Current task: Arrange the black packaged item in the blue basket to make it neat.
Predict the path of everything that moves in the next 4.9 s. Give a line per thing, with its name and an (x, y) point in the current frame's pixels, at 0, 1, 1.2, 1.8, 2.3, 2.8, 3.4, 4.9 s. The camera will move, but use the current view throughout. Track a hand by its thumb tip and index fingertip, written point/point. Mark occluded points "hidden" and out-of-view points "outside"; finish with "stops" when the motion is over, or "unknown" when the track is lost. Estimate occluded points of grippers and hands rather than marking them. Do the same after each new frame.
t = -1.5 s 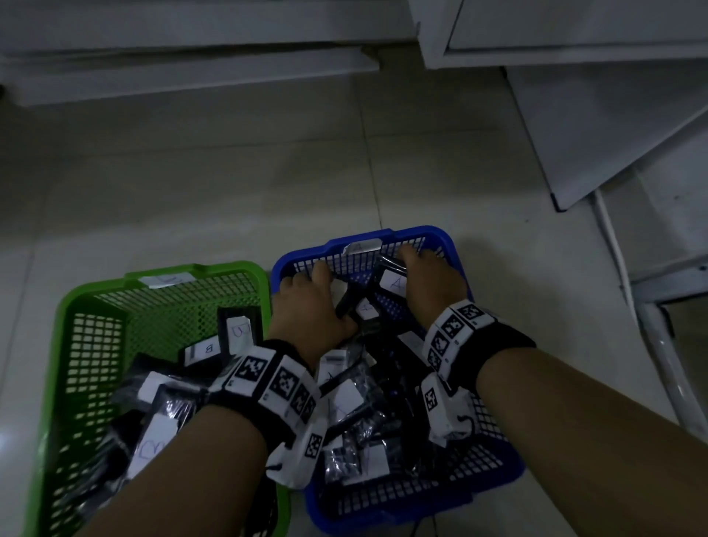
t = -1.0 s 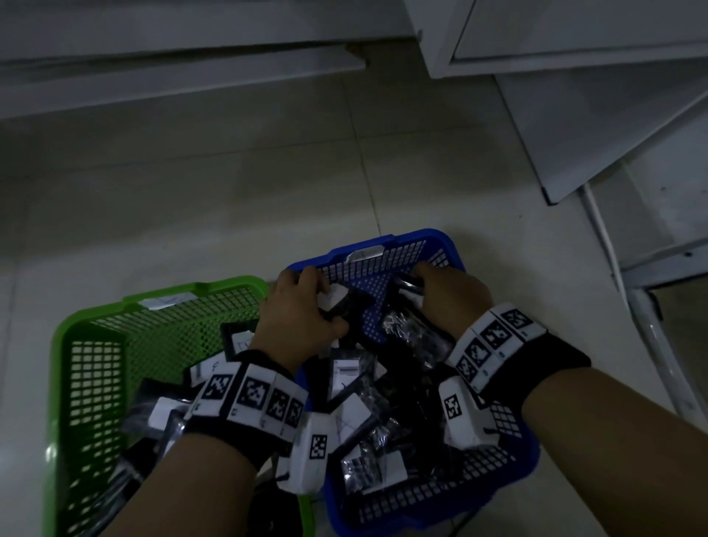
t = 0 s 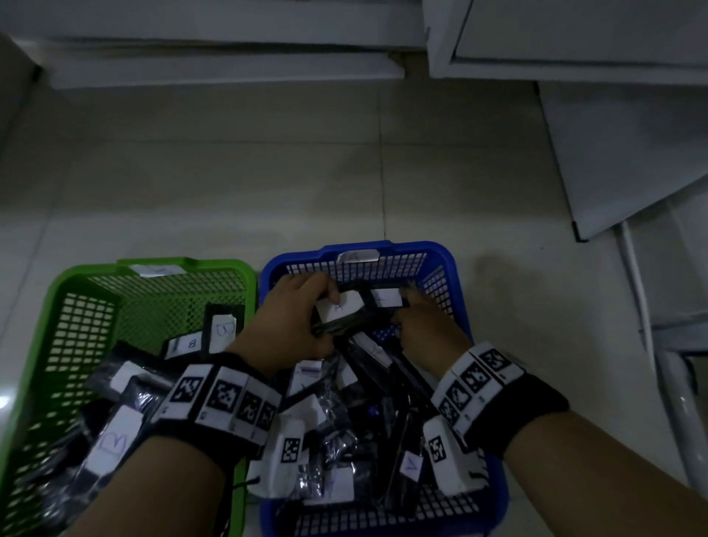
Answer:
black packet with white A label: (386, 299) (399, 292) (399, 292) (386, 294) (380, 291) (393, 282) stops
black packet with white A label: (343, 310) (375, 320) (378, 337) (353, 349) (359, 344) (364, 357) (391, 338) hidden
left hand: (331, 342)/(334, 308) (359, 289)/(365, 278) (378, 328)/(372, 323) (334, 323)/(333, 313) (346, 357)/(341, 311) (338, 351)/(345, 336) (348, 327)/(318, 282) (333, 389)/(313, 337)
right hand: (401, 325)/(391, 305) (403, 343)/(394, 316) (398, 372)/(388, 337) (410, 312)/(383, 293) (405, 318)/(384, 307) (378, 381)/(363, 330) (417, 352)/(411, 327) (349, 321)/(337, 322)

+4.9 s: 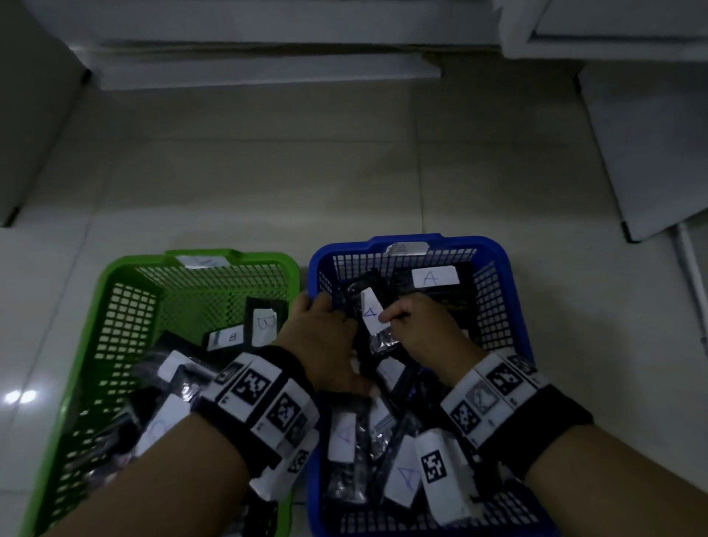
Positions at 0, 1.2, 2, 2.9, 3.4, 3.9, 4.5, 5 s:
black packet with white A label: hidden (439, 345) (437, 344) (425, 342) (438, 319) (437, 309) hidden hidden
black packet with barcode and A label: (373, 312) (378, 332) (371, 353) (393, 310) (392, 291) (403, 289) (404, 325) (404, 325)
black packet with small A label: (465, 466) (465, 466) (465, 466) (465, 466) (465, 466) (465, 466) (459, 464) (467, 366)
shiny black packet with A label: hidden (379, 402) (379, 402) (379, 402) (379, 402) (379, 402) (383, 402) (356, 371)
left hand: (381, 386)/(355, 334) (384, 366)/(378, 344) (354, 310)/(347, 290) (377, 331)/(378, 295) (370, 318)/(367, 272) (375, 315)/(379, 267) (371, 409)/(395, 371) (351, 364)/(378, 366)
right hand: (394, 318)/(380, 319) (438, 393)/(433, 375) (484, 329)/(473, 310) (442, 381)/(430, 325) (454, 353)/(451, 314) (479, 313)/(450, 298) (440, 448)/(434, 393) (488, 343)/(503, 324)

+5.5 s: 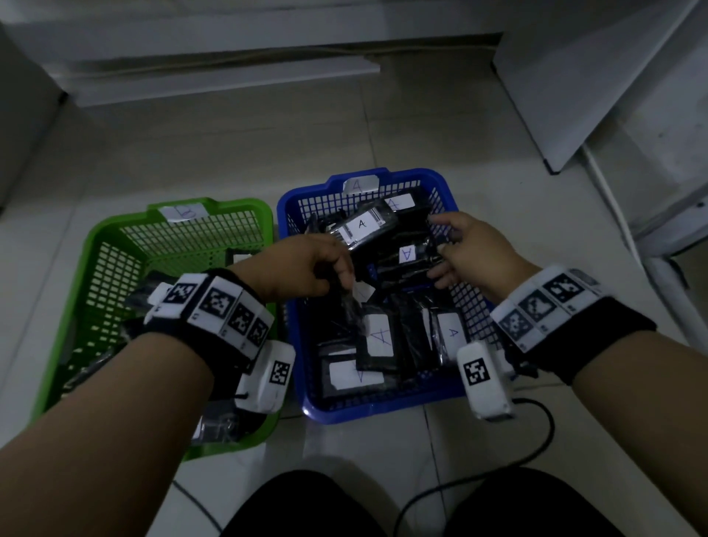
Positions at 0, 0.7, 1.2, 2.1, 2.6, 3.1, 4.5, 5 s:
black packet with barcode and A label: (363, 226) (363, 226) (363, 226) (363, 226) (363, 226) (363, 226) (392, 224) (405, 263)
black packet with large A label: (377, 335) (377, 335) (381, 316) (425, 354) stops
black packet with small A label: (407, 254) (407, 254) (407, 254) (407, 254) (408, 261) (418, 283) (424, 296) (424, 296)
black packet with white A label: (362, 292) (345, 310) (341, 310) (362, 299) (360, 300) (363, 308) (357, 328) (357, 328)
black packet with white A label: hidden hidden hidden hidden hidden hidden (340, 251) (339, 286)
left hand: (331, 290)/(350, 288) (348, 336)/(371, 308) (340, 335)/(351, 305) (354, 341)/(355, 294) (331, 328)/(356, 288) (351, 313)/(357, 286) (322, 252)/(335, 246) (355, 273)/(359, 263)
right hand: (441, 250)/(429, 226) (422, 338)/(402, 317) (375, 343)/(383, 289) (437, 329)/(424, 298) (429, 297)/(407, 271) (427, 284)/(406, 253) (400, 225)/(402, 209) (423, 249)/(413, 242)

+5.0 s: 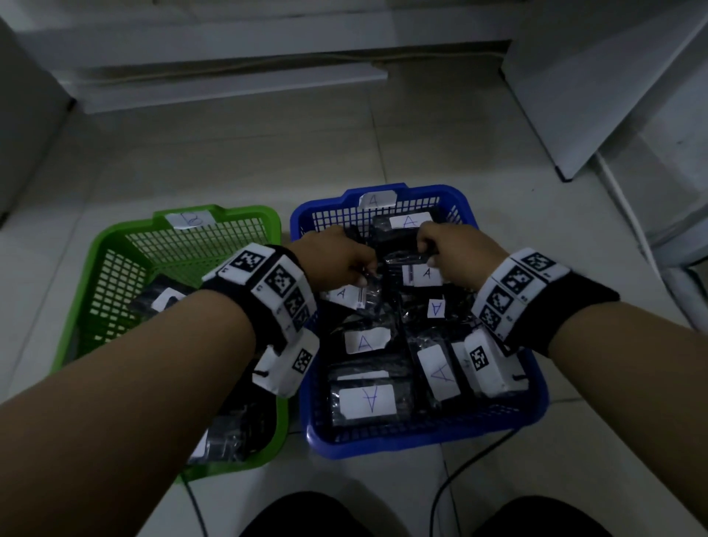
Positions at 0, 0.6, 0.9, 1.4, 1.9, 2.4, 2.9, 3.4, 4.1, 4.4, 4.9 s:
black packet with barcode and A label: (417, 272) (410, 270) (415, 269) (413, 267) (401, 268) (416, 266) stops
black packet with white A label: (348, 296) (366, 304) (369, 304) (362, 305) (364, 304) (357, 302) stops
black packet with large A label: (367, 401) (367, 401) (367, 401) (367, 401) (367, 401) (367, 401) (367, 401) (357, 390) (366, 385) stops
left hand: (365, 283)/(370, 273) (358, 317)/(371, 290) (355, 324)/(370, 301) (355, 291)/(366, 270) (356, 315)/(368, 302) (318, 367)/(354, 369) (317, 363)/(351, 331) (327, 381)/(345, 374) (330, 311)/(340, 288) (333, 268)/(338, 251) (332, 255)/(334, 225)
right hand: (435, 258)/(424, 251) (435, 303)/(429, 287) (442, 320)/(419, 288) (439, 300)/(416, 286) (435, 291)/(419, 272) (410, 424)/(397, 377) (414, 327)/(392, 314) (399, 388)/(375, 396) (399, 319)/(381, 303) (370, 274)/(346, 259) (396, 270)/(371, 257)

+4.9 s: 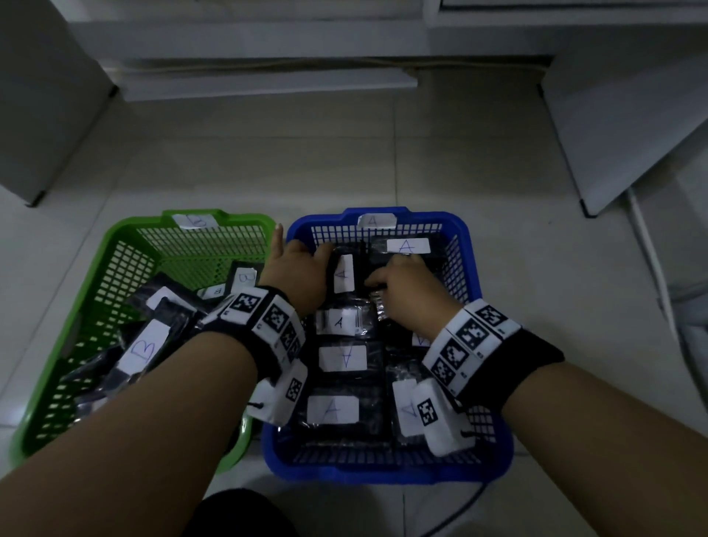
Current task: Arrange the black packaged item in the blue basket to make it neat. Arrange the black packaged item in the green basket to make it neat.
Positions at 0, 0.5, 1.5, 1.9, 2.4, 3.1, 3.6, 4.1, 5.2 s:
black packet with barcode and A label: (405, 297) (405, 299) (419, 295) (419, 295) (419, 295) hidden hidden hidden hidden
black packet with white B label: (166, 298) (166, 298) (166, 298) (160, 297) (152, 297) (149, 259) (159, 271) (165, 267) (164, 262)
black packet with white B label: (244, 277) (244, 277) (244, 277) (244, 277) (233, 274) (211, 260) hidden hidden hidden
black packet with barcode and B label: (211, 291) (211, 291) (211, 291) (211, 291) (211, 291) (211, 291) (211, 291) (214, 286) (231, 267)
left hand: (323, 273)/(330, 242) (336, 289)/(355, 278) (286, 312)/(297, 285) (151, 291)/(171, 287) (147, 298)/(153, 275) (132, 262)/(134, 241) (147, 279)/(156, 255) (155, 296)/(178, 273) (159, 299)/(179, 280)
right hand: (384, 296)/(363, 279) (443, 310)/(422, 296) (366, 347)/(360, 312) (248, 300)/(246, 292) (220, 301)/(238, 290) (220, 250)/(203, 246) (195, 270)/(171, 261) (224, 300)/(238, 280) (242, 277)/(248, 276)

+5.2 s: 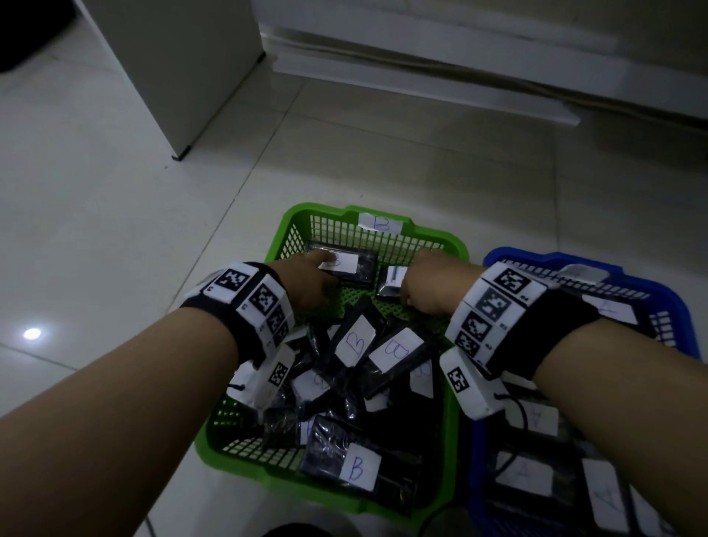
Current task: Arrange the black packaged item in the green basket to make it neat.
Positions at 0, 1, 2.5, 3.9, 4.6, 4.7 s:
black packet with large B label: (354, 340) (351, 333) (315, 217) (341, 271) (336, 277) (335, 274)
black packet with large B label: (396, 351) (399, 334) hidden (400, 265) (400, 265) hidden
left hand: (325, 299)/(336, 280) (357, 336)/(342, 314) (328, 241)/(307, 209) (350, 294)/(342, 294) (326, 268)/(331, 267) (315, 272)/(322, 271)
right hand: (411, 296)/(406, 293) (395, 342)/(401, 312) (353, 267)/(340, 260) (403, 304)/(382, 306) (359, 304)/(344, 294) (358, 291)/(343, 286)

